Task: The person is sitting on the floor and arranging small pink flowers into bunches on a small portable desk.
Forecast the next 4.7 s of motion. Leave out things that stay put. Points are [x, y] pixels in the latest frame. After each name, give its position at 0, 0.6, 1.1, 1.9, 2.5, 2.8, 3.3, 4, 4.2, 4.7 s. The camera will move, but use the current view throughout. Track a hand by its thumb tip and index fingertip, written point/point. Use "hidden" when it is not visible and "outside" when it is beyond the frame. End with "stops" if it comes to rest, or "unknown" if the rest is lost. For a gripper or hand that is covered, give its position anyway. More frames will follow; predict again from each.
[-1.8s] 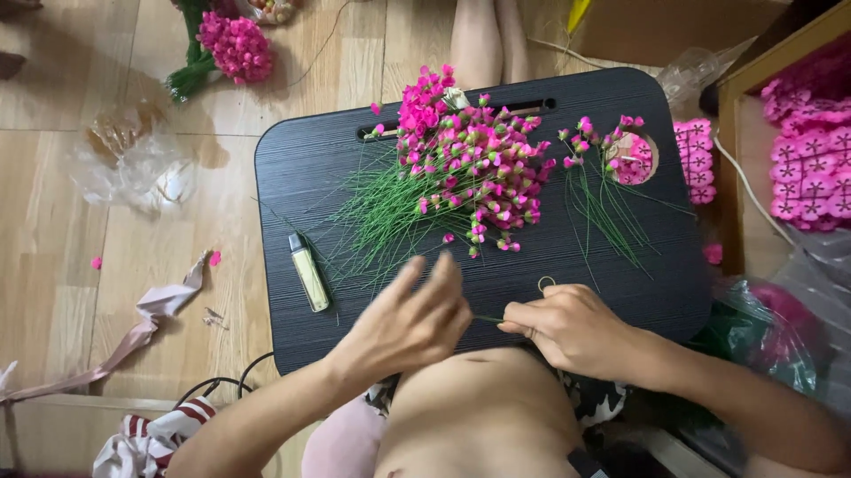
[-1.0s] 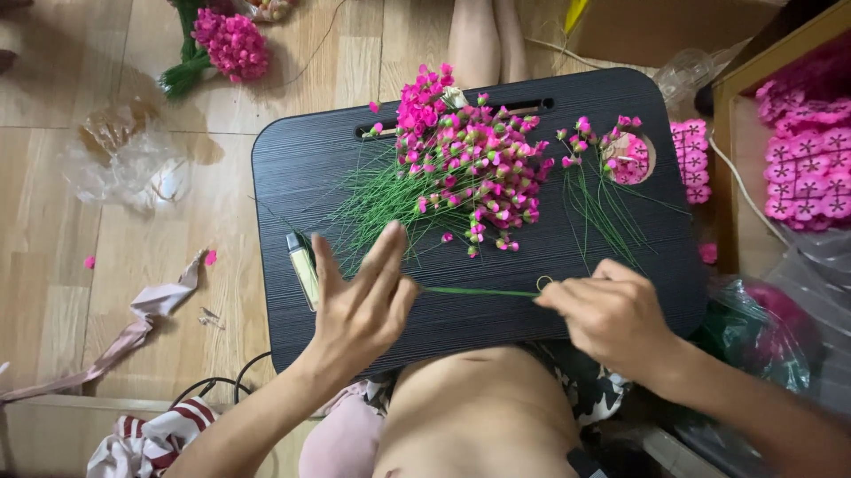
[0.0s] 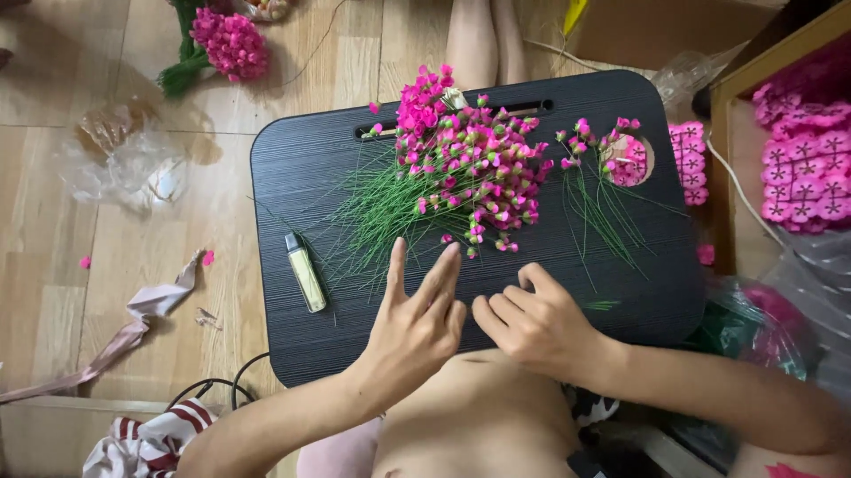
bunch of pink flowers with green stems: [468, 313] [459, 361] [451, 345] [499, 223] [460, 248] [452, 255] [437, 248] [449, 166] [470, 153] hidden
left hand: [458, 302]/[444, 311] [427, 361]/[411, 371] [392, 342]/[384, 365] [457, 273]/[467, 250] [482, 251]/[490, 253] [454, 234]/[464, 242] [433, 213]/[443, 218] [451, 181]/[450, 188] [462, 164]/[456, 166] [465, 153]/[457, 146]
right hand: [490, 296]/[488, 301] [496, 351]/[518, 349] [524, 328]/[531, 333] [529, 283]/[518, 303] [496, 300]/[485, 325] [494, 319]/[488, 338] [469, 302]/[474, 300] [475, 250]/[479, 252] [491, 247]/[492, 257] [540, 263]/[530, 280]

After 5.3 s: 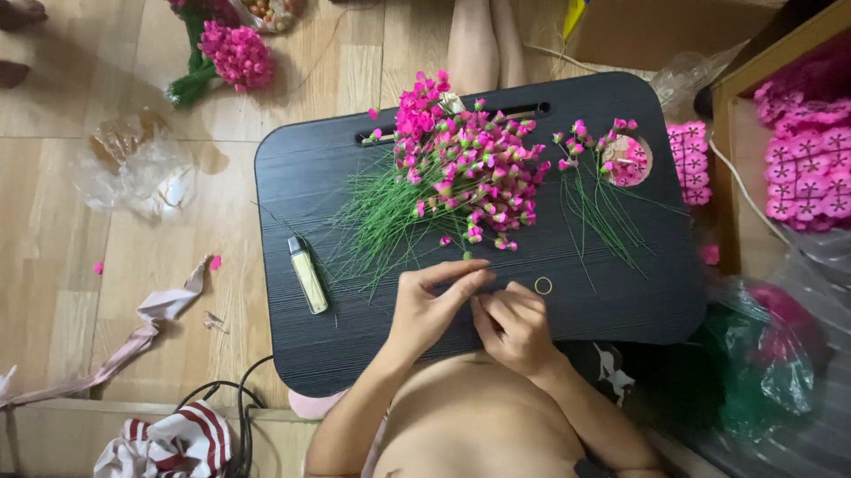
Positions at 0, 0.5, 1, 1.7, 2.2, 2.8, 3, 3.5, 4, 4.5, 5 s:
single pink flower on a green stem: [479, 252] [471, 254] [441, 274] [441, 269] [449, 265] hidden hidden hidden hidden hidden hidden
three pink buds with green stems: hidden hidden hidden hidden hidden hidden hidden [596, 228] [552, 247] [535, 276] [510, 283]
left hand: [485, 280]/[489, 265] [486, 279]/[488, 274] [431, 237]/[440, 234] [407, 222]/[433, 230] [418, 209]/[445, 227] [466, 144]/[456, 127] [462, 142]/[453, 125] [476, 241]/[489, 217] [558, 266]/[567, 252] [537, 273]/[545, 273] [509, 273]/[520, 294]
right hand: [473, 300]/[477, 312] [472, 301]/[480, 321] [473, 324]/[488, 346] [481, 323]/[493, 332] [474, 320]/[483, 331] [561, 220]/[587, 206] [570, 214]/[582, 217] [586, 245]/[586, 242] [581, 283]/[573, 285] [532, 312]/[519, 325] [515, 317]/[512, 345]

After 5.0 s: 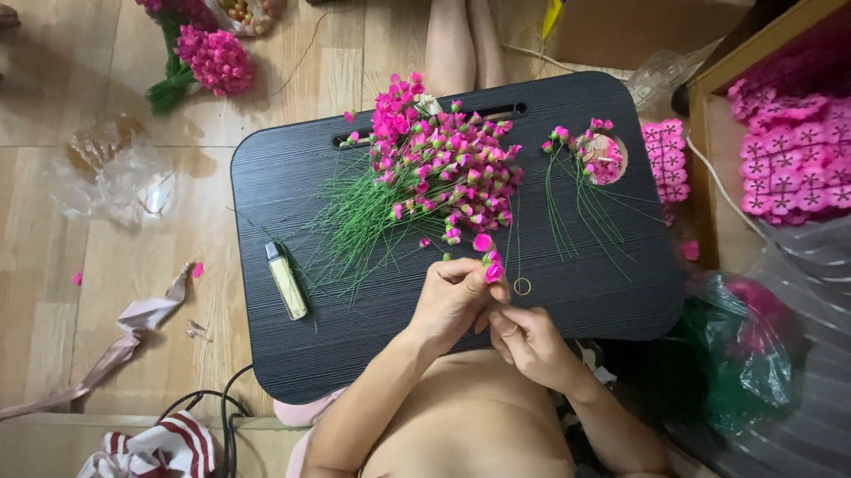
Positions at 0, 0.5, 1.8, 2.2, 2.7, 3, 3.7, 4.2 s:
three pink buds with green stems: [491, 281] [470, 298] [462, 304] [457, 323] [450, 306] [454, 294] [470, 293] [488, 259]
left hand: [488, 271]/[500, 292] [452, 282]/[465, 278] [452, 296]/[456, 266] [438, 319]/[453, 311] [436, 287]/[441, 275] [434, 267]/[433, 254] [418, 271]/[411, 262] [464, 297]/[448, 250]
right hand: [497, 315]/[495, 344] [490, 335]/[497, 371] [492, 339]/[507, 374] [491, 361]/[515, 384] [483, 344]/[504, 376] [488, 322]/[502, 356] [510, 304]/[529, 333] [547, 276]/[546, 288]

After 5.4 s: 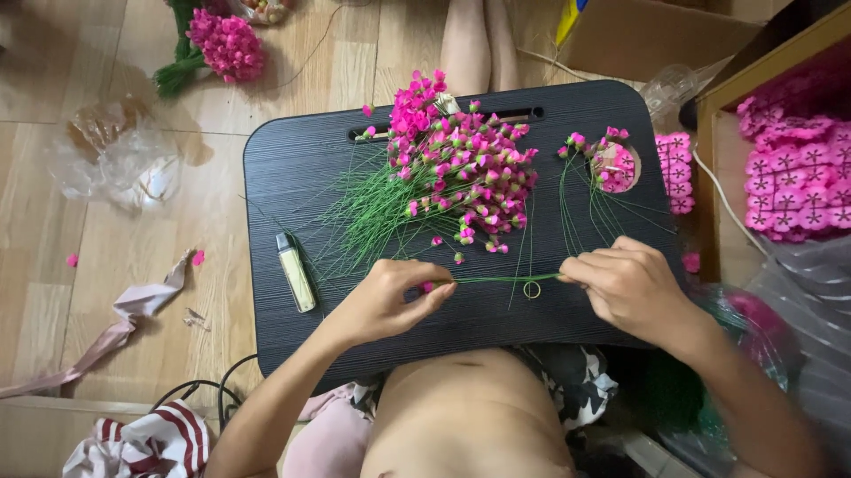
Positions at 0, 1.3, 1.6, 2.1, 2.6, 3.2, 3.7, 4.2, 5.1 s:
three pink buds with green stems: [489, 279] [479, 364] [474, 404] [467, 389] [468, 330] [476, 290] [478, 343] [460, 364] [446, 287]
left hand: [448, 288]/[457, 287] [468, 364]/[457, 365] [440, 401]/[433, 399] [445, 393]/[414, 398] [416, 345]/[403, 351] [423, 302]/[424, 306] [467, 341]/[452, 340] [403, 372]/[405, 362] [398, 282]/[400, 280]
right hand: [583, 277]/[581, 286] [477, 368]/[489, 353] [501, 395]/[508, 386] [517, 379]/[525, 369] [545, 299]/[547, 311] [533, 288]/[536, 266] [490, 328]/[499, 326] [496, 332]/[530, 340] [519, 296]/[531, 325]

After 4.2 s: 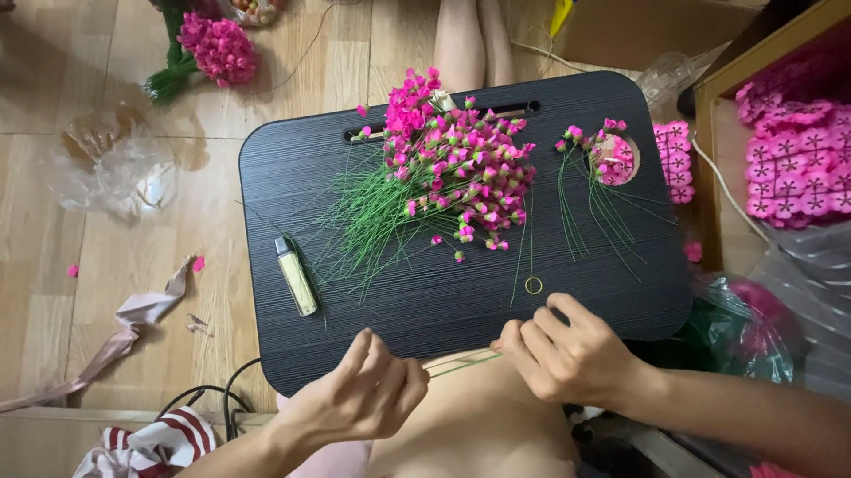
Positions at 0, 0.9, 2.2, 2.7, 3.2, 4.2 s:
three pink buds with green stems: [459, 364] [443, 286] hidden hidden hidden hidden
left hand: [401, 374]/[403, 364] [394, 283]/[396, 281] [405, 194]/[393, 190] [410, 199]/[388, 201] [410, 201]/[386, 209] [478, 279]/[480, 274]
right hand: [494, 331]/[528, 338] [517, 292]/[530, 322] [508, 262]/[531, 259] [526, 242]/[551, 248] [563, 237]/[580, 243] [572, 252]/[575, 254]

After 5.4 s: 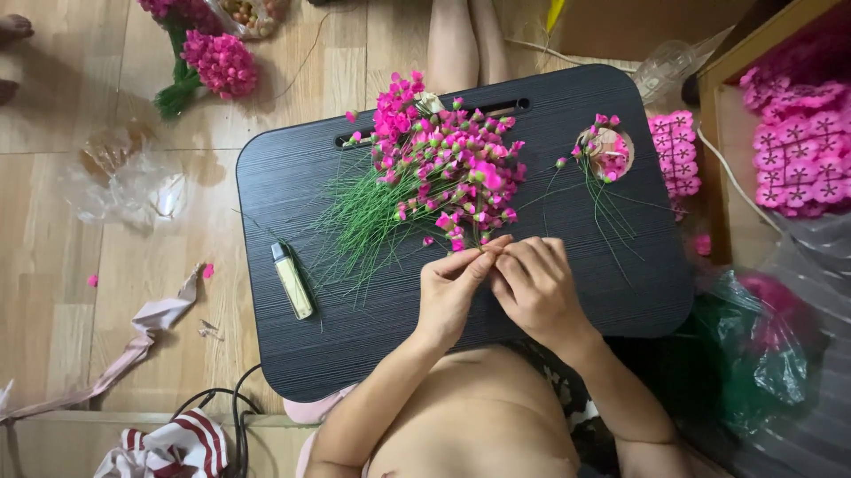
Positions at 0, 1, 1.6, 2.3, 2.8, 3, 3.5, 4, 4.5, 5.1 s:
small cluster of pink buds with green stems: [485, 228] [442, 245] [436, 252] [439, 263] [450, 263] [446, 270] [430, 257] [446, 268] [456, 272] [463, 275]
left hand: [499, 254]/[501, 243] [439, 229]/[450, 226] [421, 230]/[434, 223] [470, 261]/[475, 260] [467, 268]/[472, 267] [458, 272]/[462, 277] [450, 247]/[451, 240] [452, 256]/[461, 248] [459, 269]/[456, 258] [466, 272]/[465, 266]
right hand: [490, 265]/[496, 264] [476, 280]/[474, 301] [479, 295]/[474, 311] [493, 276]/[481, 248] [452, 265]/[440, 255] [444, 271]/[436, 265] [457, 271]/[452, 248] [450, 271]/[438, 281] [461, 281]/[443, 278] [468, 270]/[460, 288]

